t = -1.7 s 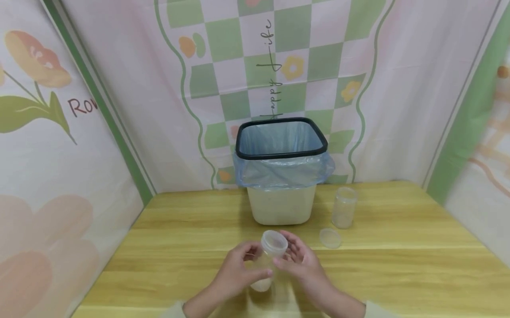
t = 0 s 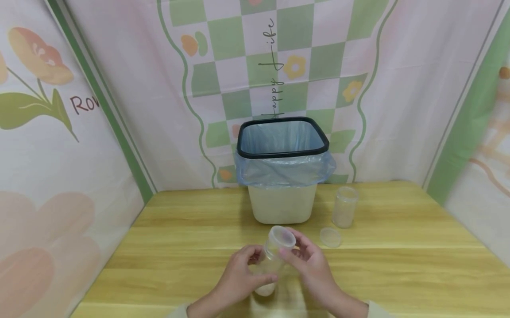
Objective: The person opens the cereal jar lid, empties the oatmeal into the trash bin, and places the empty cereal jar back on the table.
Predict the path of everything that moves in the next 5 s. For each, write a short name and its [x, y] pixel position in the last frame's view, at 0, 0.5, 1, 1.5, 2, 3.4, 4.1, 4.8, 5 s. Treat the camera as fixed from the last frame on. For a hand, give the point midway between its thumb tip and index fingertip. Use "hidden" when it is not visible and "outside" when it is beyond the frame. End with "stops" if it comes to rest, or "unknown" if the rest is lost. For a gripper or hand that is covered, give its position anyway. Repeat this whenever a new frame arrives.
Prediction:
round translucent jar lid: [282, 237] [296, 228] [307, 224] [311, 226] [310, 230] [301, 238] [303, 241] stops
right hand: [294, 239] [308, 230] [319, 226] [322, 226] [322, 229] [317, 240] [315, 246] stops

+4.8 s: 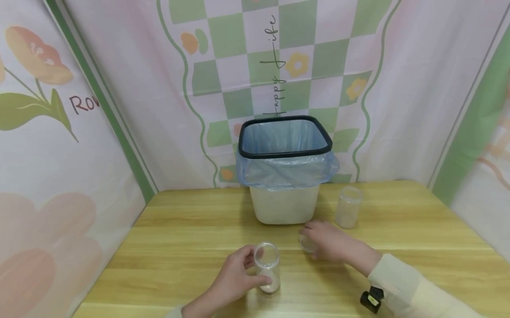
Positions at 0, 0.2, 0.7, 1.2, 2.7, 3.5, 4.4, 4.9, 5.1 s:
clear plastic cereal jar: [269, 269] [269, 269] [269, 268] [269, 267] [283, 269] [283, 270] [296, 263] [300, 261] [301, 260]
left hand: [279, 265] [279, 261] [280, 259] [280, 258] [284, 262] [285, 263] [269, 223] [261, 188] [263, 175]
right hand: [318, 245] [317, 249] [311, 261] [307, 268] [294, 268] [294, 270] [305, 265] [308, 265] [309, 264]

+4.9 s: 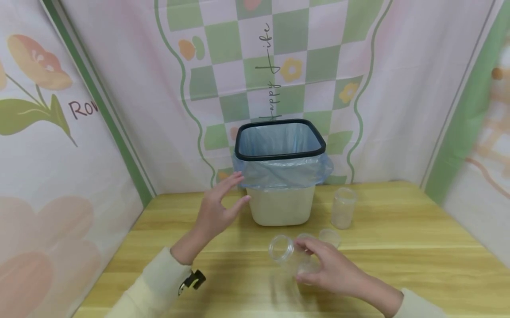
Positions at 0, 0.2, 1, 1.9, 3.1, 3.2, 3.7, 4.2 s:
clear plastic cereal jar: [296, 260] [297, 259] [304, 254] [319, 231] [329, 127] [327, 121] [312, 112] [304, 114]
left hand: [257, 188] [258, 176] [265, 155] stops
right hand: [303, 263] [305, 263] [314, 258] [327, 233] [344, 132] [342, 126] [328, 114] [321, 116]

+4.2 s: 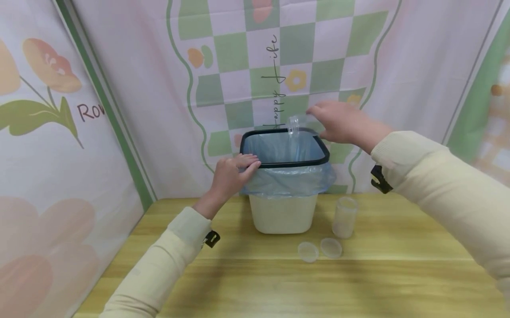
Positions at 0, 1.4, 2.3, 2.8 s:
clear plastic cereal jar: [309, 123] [301, 138] [298, 129] [293, 128]
right hand: [325, 125] [311, 132] [302, 132] [296, 133]

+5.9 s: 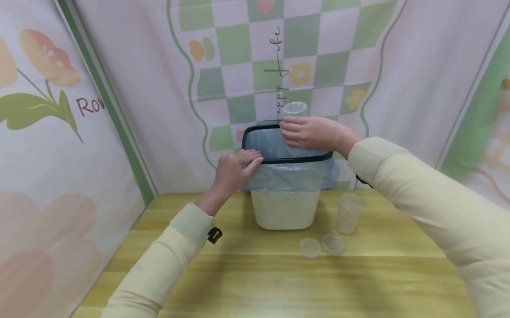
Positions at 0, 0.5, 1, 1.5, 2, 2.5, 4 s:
clear plastic cereal jar: [294, 125] [295, 130] [295, 121] [301, 123] [303, 119] [307, 120] [340, 125]
right hand: [301, 133] [301, 138] [300, 131] [304, 128] [311, 119] [323, 113] [350, 129]

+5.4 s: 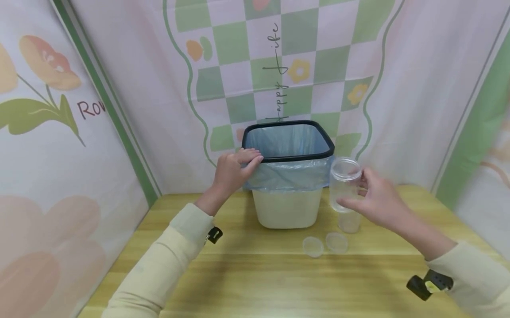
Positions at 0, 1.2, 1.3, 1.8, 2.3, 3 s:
clear plastic cereal jar: [345, 185] [310, 234] [308, 237] [300, 249] [297, 253] [296, 254]
right hand: [353, 189] [319, 235] [317, 238] [308, 251] [305, 257] [304, 258]

